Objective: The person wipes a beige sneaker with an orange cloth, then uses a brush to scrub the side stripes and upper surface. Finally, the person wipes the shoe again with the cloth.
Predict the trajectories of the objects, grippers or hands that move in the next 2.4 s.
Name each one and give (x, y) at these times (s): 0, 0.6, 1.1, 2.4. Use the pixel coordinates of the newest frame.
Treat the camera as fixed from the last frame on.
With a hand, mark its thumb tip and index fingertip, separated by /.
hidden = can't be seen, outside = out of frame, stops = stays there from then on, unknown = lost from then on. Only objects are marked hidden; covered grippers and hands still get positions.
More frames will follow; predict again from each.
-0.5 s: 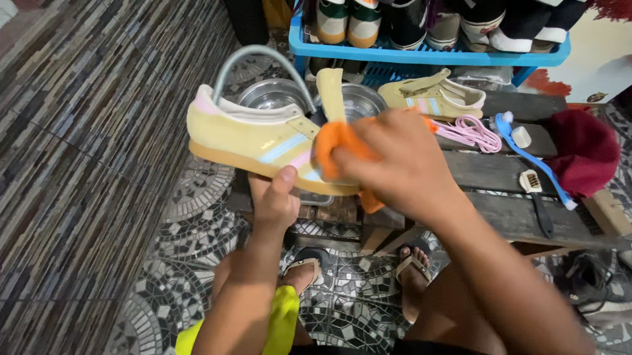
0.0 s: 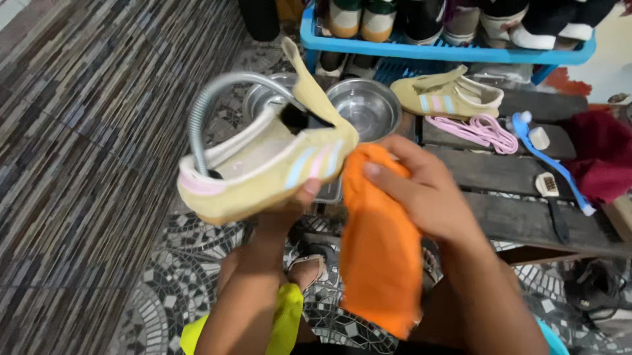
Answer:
beige sneaker with pastel stripes: (275, 163) (294, 160) (274, 145) (301, 166)
orange cloth: (380, 232) (367, 204) (400, 155) (362, 225)
left hand: (306, 180)/(276, 142) (330, 191)/(304, 154) (302, 166)/(265, 130) (326, 189)/(278, 155)
right hand: (364, 167)/(361, 169) (369, 171)/(352, 173) (392, 157)/(389, 160) (363, 170)/(368, 165)

